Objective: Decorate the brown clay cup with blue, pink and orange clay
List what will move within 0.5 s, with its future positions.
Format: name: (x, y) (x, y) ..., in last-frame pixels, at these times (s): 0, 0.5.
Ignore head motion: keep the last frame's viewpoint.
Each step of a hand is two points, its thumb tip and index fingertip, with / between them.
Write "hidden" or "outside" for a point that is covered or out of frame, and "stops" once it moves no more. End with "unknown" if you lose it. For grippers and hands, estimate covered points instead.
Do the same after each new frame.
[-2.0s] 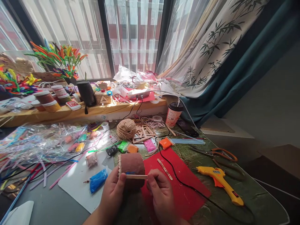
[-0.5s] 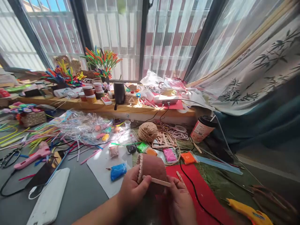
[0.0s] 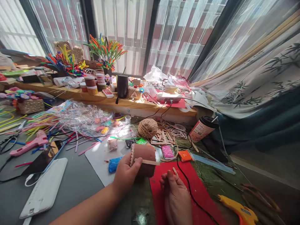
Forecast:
plain wooden craft stick: (148, 162) (154, 179)
left hand: (142, 158)/(144, 161) (151, 174)/(142, 180)
right hand: (169, 171)/(167, 177) (171, 171)/(166, 171)

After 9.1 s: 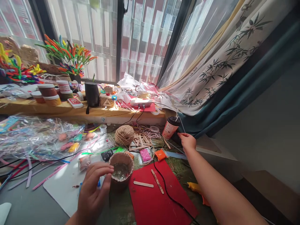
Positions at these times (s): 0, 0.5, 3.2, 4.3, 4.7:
brown clay cup: (121, 170) (121, 170) (127, 179) stops
left hand: (110, 174)/(114, 173) (121, 187)/(124, 170) (118, 163)/(126, 163) stops
right hand: (178, 131)/(181, 130) (170, 127)/(172, 126) unknown

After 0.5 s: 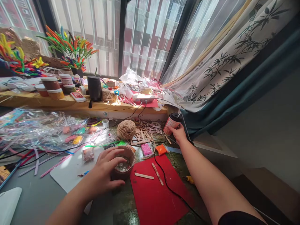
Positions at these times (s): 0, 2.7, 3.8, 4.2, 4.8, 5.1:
brown clay cup: (123, 162) (128, 171) stops
paper drink cup with black lid and straw: (172, 124) hidden hidden hidden hidden (178, 123)
left hand: (123, 177)/(126, 162) (120, 156)/(127, 156) (121, 158)/(125, 156) (121, 158)/(126, 156) (121, 158)/(126, 158) (120, 157)/(125, 156)

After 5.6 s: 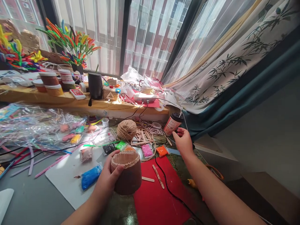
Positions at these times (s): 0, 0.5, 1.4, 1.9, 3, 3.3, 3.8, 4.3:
brown clay cup: (127, 172) (121, 170) (138, 185) stops
plain wooden craft stick: (147, 179) (141, 179) (159, 167) (164, 182) (117, 222) outside outside outside
bag of blue clay: (91, 177) (91, 177) (95, 177) (97, 186) (106, 211) (108, 215) stops
left hand: (121, 162)/(119, 151) (122, 176)/(108, 150) (106, 180)/(103, 163) (105, 187)/(103, 171) (111, 222)/(118, 195) outside/(119, 200) outside/(121, 195) outside/(121, 195)
right hand: (171, 132)/(173, 129) (147, 177)/(144, 180) (162, 170)/(158, 170) (168, 189)/(163, 181) (127, 221)/outside outside outside outside

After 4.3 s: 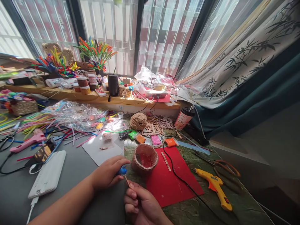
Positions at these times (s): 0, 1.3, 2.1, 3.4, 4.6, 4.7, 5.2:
brown clay cup: (144, 160) (145, 158) (144, 148) (142, 147) (144, 150) (142, 148) (146, 154)
plain wooden craft stick: (127, 181) (174, 158) (168, 159) (151, 152) (159, 149) (158, 154) (154, 150)
bag of blue clay: (122, 171) (111, 151) stops
left hand: (123, 178)/(132, 164) (140, 173)/(139, 141) (137, 143)/(139, 137) (141, 146)/(135, 134) (142, 148)/(137, 136) (141, 146)/(135, 135) (141, 149)/(141, 138)
right hand: (133, 184)/(129, 184) (169, 158)/(168, 159) (171, 160)/(161, 158) (153, 150)/(150, 162) (161, 151)/(164, 164) (162, 153)/(166, 166) (155, 148)/(160, 157)

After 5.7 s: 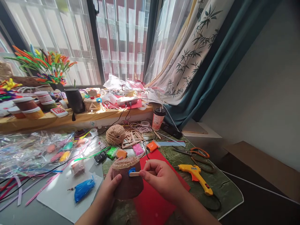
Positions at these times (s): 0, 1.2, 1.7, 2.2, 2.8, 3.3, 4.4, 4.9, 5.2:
brown clay cup: (127, 178) (129, 183) (127, 185) (126, 189) (128, 181) (129, 185) (127, 189) (127, 190) (127, 183)
plain wooden craft stick: (135, 174) (137, 174) (138, 175) (139, 177) (135, 171) (133, 173) (137, 173) (138, 174) (139, 168)
left hand: (120, 173)/(123, 157) (115, 175)/(125, 159) (112, 175)/(126, 162) (112, 175)/(128, 170) (115, 172)/(123, 161) (115, 174)/(126, 162) (113, 174)/(127, 167) stops
right hand: (136, 171)/(146, 177) (138, 172)/(147, 177) (140, 173)/(149, 176) (141, 174)/(149, 179) (136, 168)/(145, 175) (133, 170)/(145, 174) (137, 171)/(149, 175) (139, 172)/(151, 175) (143, 168)/(152, 180)

